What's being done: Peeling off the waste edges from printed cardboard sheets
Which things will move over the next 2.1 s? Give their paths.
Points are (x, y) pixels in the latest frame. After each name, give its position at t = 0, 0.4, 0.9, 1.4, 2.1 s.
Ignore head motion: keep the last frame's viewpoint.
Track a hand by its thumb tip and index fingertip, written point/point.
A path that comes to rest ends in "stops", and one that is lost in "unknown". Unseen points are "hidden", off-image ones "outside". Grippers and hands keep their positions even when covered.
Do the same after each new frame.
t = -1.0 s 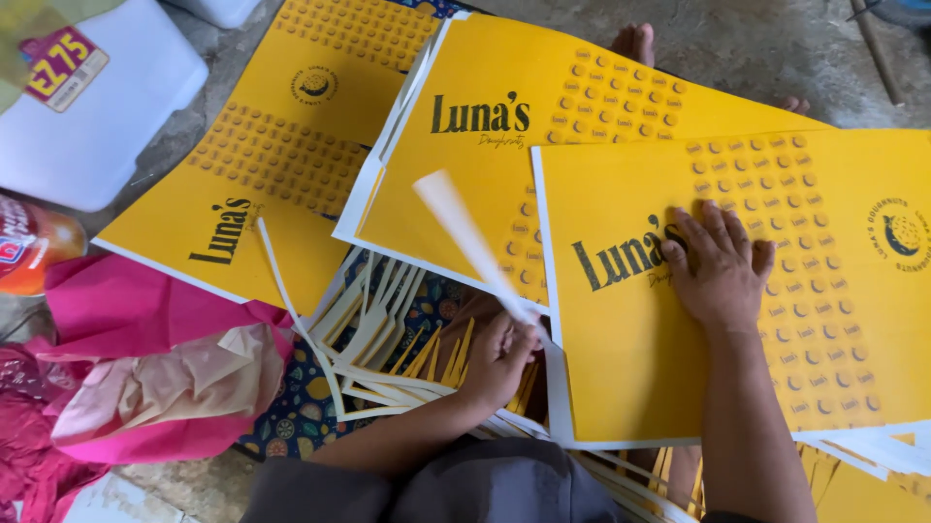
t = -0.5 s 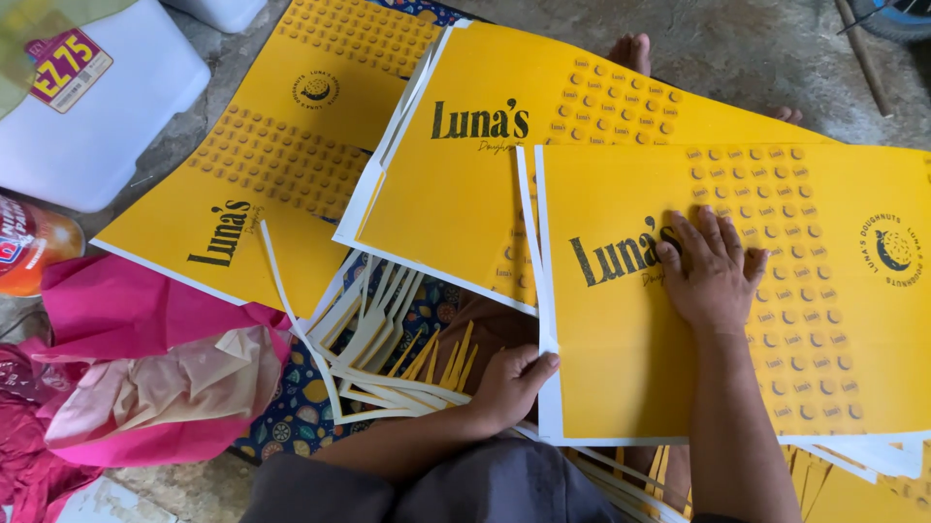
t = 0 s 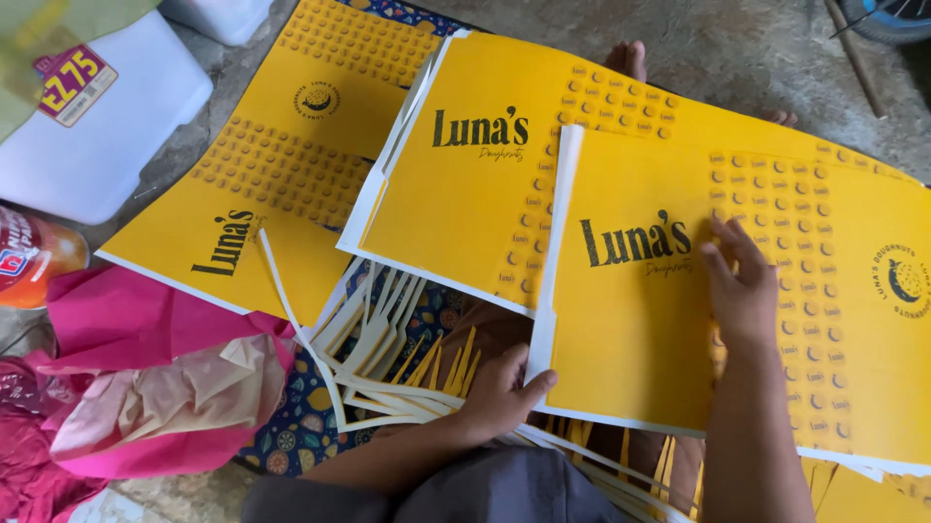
yellow printed Luna's cardboard sheet: (764, 291) (762, 285) (775, 281) (740, 297) (713, 284)
white waste edge strip: (550, 283) (534, 290) (509, 268) hidden hidden
left hand: (549, 370)/(519, 379) (523, 339)/(514, 354) (510, 345)/(512, 361) (561, 355)/(559, 353) (564, 338)/(559, 356)
right hand: (702, 248)/(706, 237) (706, 350)/(715, 307) (702, 317)/(717, 284) (679, 315)/(695, 284) (655, 335)/(666, 295)

